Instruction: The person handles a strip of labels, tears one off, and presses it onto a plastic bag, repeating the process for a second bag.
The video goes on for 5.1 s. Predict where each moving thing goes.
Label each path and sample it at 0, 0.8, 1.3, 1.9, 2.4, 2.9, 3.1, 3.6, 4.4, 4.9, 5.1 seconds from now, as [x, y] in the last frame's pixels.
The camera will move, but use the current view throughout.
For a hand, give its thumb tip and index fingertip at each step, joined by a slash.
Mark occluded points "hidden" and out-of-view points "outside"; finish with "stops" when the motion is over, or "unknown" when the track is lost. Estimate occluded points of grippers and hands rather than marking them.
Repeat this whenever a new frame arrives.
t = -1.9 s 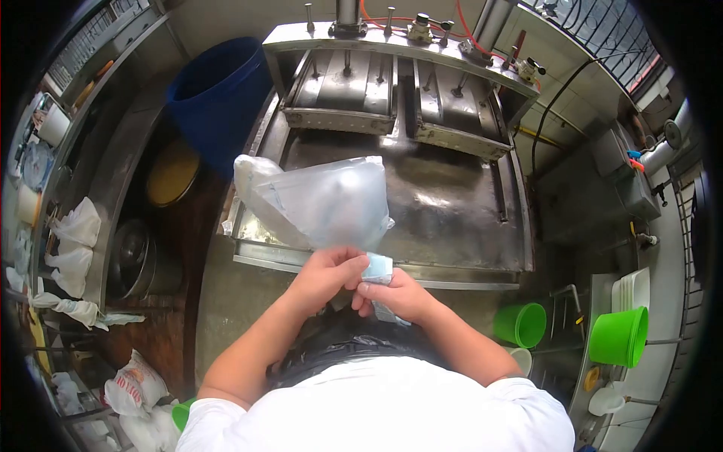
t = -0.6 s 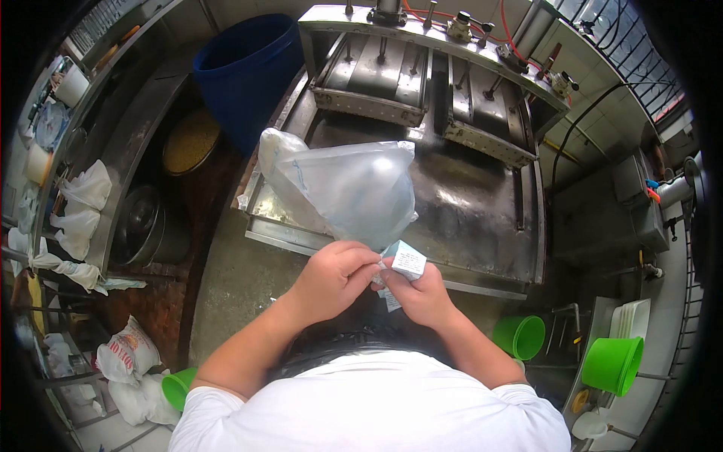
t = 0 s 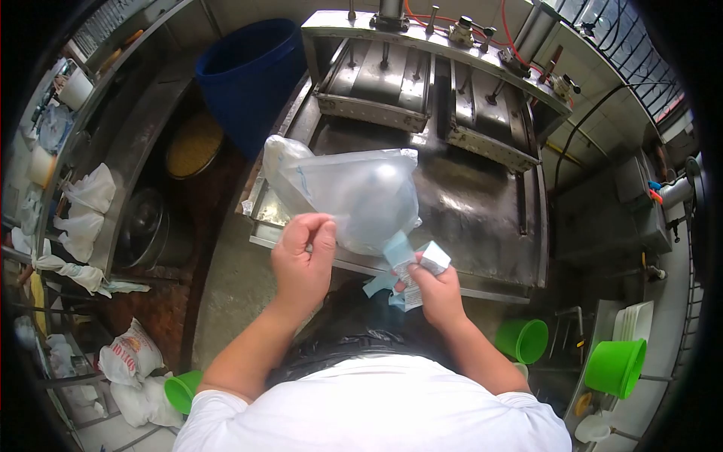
light blue strip of labels: [407, 269] [406, 226] [426, 223] [415, 252] [413, 263] [411, 259] [420, 273] [266, 367] [164, 414] [126, 351] [134, 338]
large filled plastic bag with blue print: [364, 198] [358, 186] [372, 199] [381, 205] [378, 196] [374, 179] [367, 190] stops
left hand: [331, 226]/[328, 221] [369, 226]/[368, 202] [352, 243]/[314, 206] [383, 238]/[354, 191] [392, 238]/[338, 194] [375, 227]/[317, 187] [342, 268]/[295, 234] [238, 376]/[238, 374] [158, 425]/[158, 420] [54, 362]/[49, 366] unknown
right hand: [412, 265]/[405, 257] [384, 212]/[408, 186] [431, 183]/[431, 181] [412, 206]/[400, 196] [394, 222]/[389, 192] [398, 197]/[401, 183] [410, 239]/[411, 232] [250, 362]/[249, 363] [150, 412]/[161, 415] [120, 358]/[123, 357] [125, 339]/[127, 336]

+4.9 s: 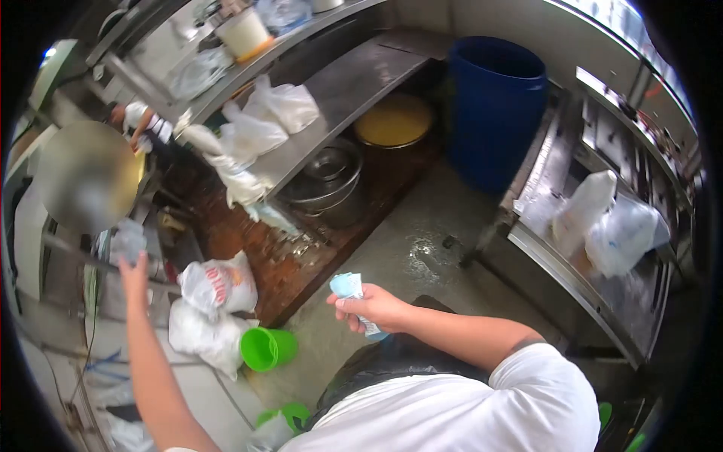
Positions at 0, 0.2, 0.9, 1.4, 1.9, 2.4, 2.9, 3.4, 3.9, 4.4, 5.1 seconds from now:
light blue strip of labels: [352, 296] [397, 284] [398, 384] [398, 408] [390, 400] [410, 390] [541, 376] [616, 316] [605, 303] [514, 319] [412, 385]
large filled plastic bag with blue print: [621, 235] [621, 235] [621, 235] [621, 235] [621, 235] [621, 235] [621, 235] [626, 237] [628, 256] [480, 217] [168, 173]
left hand: [141, 250]/[125, 251] [120, 213]/[110, 226] [210, 228]/[207, 242] [167, 218]/[167, 230] [136, 203]/[134, 216] [237, 233]/[241, 241] [577, 288]/[561, 268] [608, 236]/[598, 238] [605, 261]/[605, 252] [446, 225]/[477, 224] [183, 194]/[194, 176]
right hand: [338, 303]/[331, 302] [383, 282]/[373, 278] [388, 373]/[397, 360] [400, 399]/[397, 386] [380, 395]/[380, 382] [402, 381]/[402, 373] [567, 355]/[565, 349] [632, 296]/[630, 293] [616, 284]/[610, 279] [481, 312]/[496, 290] [445, 371]/[474, 350]

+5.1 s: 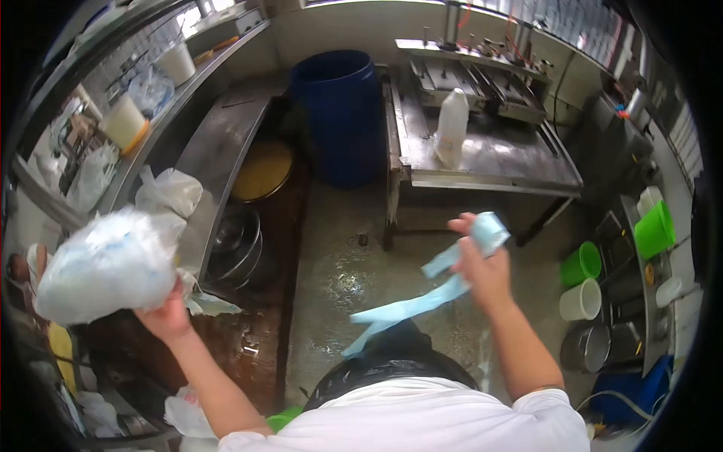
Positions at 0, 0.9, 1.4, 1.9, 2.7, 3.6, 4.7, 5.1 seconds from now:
light blue strip of labels: [454, 277] [548, 359] [540, 362] [536, 351] [520, 306] [515, 296] [541, 318] [542, 311]
large filled plastic bag with blue print: [113, 266] [42, 270] [61, 253] [85, 284] [138, 251] [43, 251] hidden hidden
left hand: [133, 291]/[137, 264] [55, 284]/[59, 274] [75, 265]/[78, 257] [96, 270]/[101, 262] [137, 257]/[140, 252] [104, 275]/[106, 291] [90, 312]/[101, 293] [115, 358]/[115, 321]
right hand: [464, 240]/[466, 217] [581, 326]/[576, 328] [576, 322]/[573, 325] [571, 316]/[568, 317] [557, 278]/[556, 280] [535, 247]/[535, 249] [571, 284]/[566, 287] [574, 273]/[570, 277]

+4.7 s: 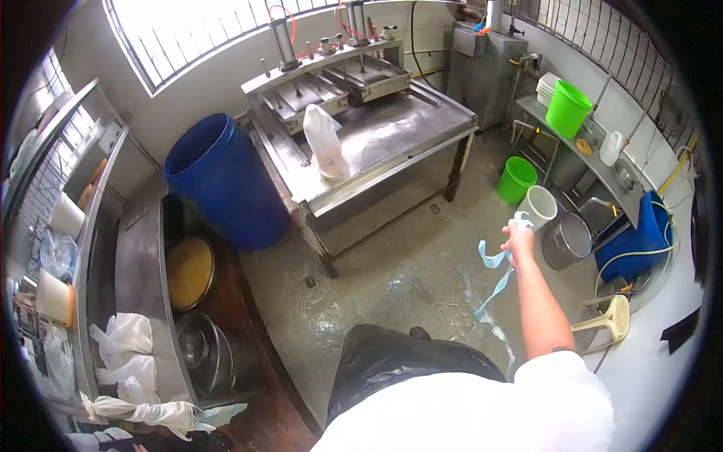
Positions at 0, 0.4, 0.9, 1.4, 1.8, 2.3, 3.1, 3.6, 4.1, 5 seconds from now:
light blue strip of labels: [502, 262] [498, 257] [481, 258] [503, 250] [514, 208] [452, 142] [418, 104] [404, 90] [419, 74] [384, 106]
large filled plastic bag with blue print: hidden hidden outside [193, 419] [294, 260] [404, 141] [384, 135] [376, 133] [389, 108] [329, 150]
clear plastic bag: hidden hidden hidden [123, 436] [210, 280] [406, 103] [399, 116] [397, 114] [401, 86] [370, 124]
left hand: outside outside outside [224, 428]/[216, 410] [315, 284]/[325, 259] [377, 154]/[391, 151] [369, 134]/[360, 131] [363, 96]/[352, 99] [382, 80]/[378, 86] [307, 114]/[302, 119]
right hand: [511, 217]/[508, 220] [508, 206]/[506, 211] [485, 213]/[485, 215] [505, 203]/[503, 204] [507, 172]/[500, 174] [440, 117]/[432, 117] [401, 108]/[396, 105] [399, 94]/[393, 98] [422, 80]/[409, 82] [375, 114]/[369, 114]

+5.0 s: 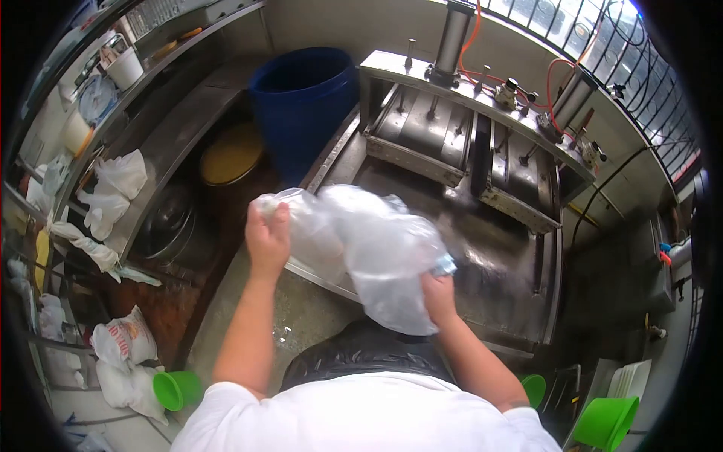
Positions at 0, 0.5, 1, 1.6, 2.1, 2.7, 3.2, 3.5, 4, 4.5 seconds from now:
light blue strip of labels: [443, 266] [417, 284] [521, 324] [543, 325] [529, 327] [513, 330] [515, 341] [509, 341] [488, 317] [489, 320]
large filled plastic bag with blue print: [356, 224] [356, 224] [356, 224] [356, 224] [361, 236] [365, 238] [376, 233] [396, 240] [358, 217] [339, 208]
white bottle-shaped plastic package: [303, 232] [308, 252] [468, 247] [481, 252] [472, 263] stops
clear plastic bag: [395, 269] [397, 233] [563, 284] [589, 282] [580, 287] [565, 285] [567, 291] [553, 273] [485, 259] [484, 262]
left hand: [287, 204]/[282, 201] [296, 213]/[292, 210] [483, 226]/[477, 207] [500, 243]/[498, 219] [324, 186]/[297, 186] [336, 195]/[335, 195] [363, 186]/[359, 171] [405, 245]/[406, 211] [355, 198]/[346, 170] [441, 227]/[431, 208]
right hand: [417, 265]/[416, 253] [424, 243]/[422, 240] [574, 303]/[569, 302] [600, 307]/[594, 305] [593, 311]/[588, 306] [580, 311]/[576, 306] [585, 314]/[579, 311] [577, 297]/[570, 294] [503, 268]/[496, 268] [516, 271]/[508, 271]

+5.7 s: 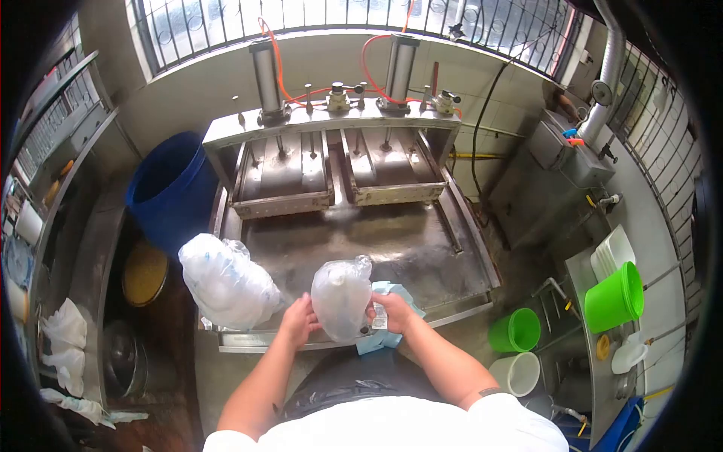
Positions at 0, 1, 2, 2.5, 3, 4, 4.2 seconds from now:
light blue strip of labels: [387, 316] [384, 320] [384, 285] [388, 314] [381, 294] [371, 322] [365, 330]
white bottle-shaped plastic package: [341, 303] [343, 298] [347, 293] [345, 299] [337, 293] [336, 286] [336, 286]
left hand: [312, 298]/[316, 297] [305, 298]/[305, 296] [336, 319]/[329, 303] [342, 316]/[324, 291] [323, 317]/[306, 297] [349, 313]/[349, 318] [332, 315]/[334, 319]
right hand: [369, 289]/[367, 294] [360, 301]/[360, 303] [357, 308]/[354, 277] [349, 312]/[351, 290] [355, 305]/[360, 289] [368, 336]/[359, 333] [367, 335]/[361, 335]

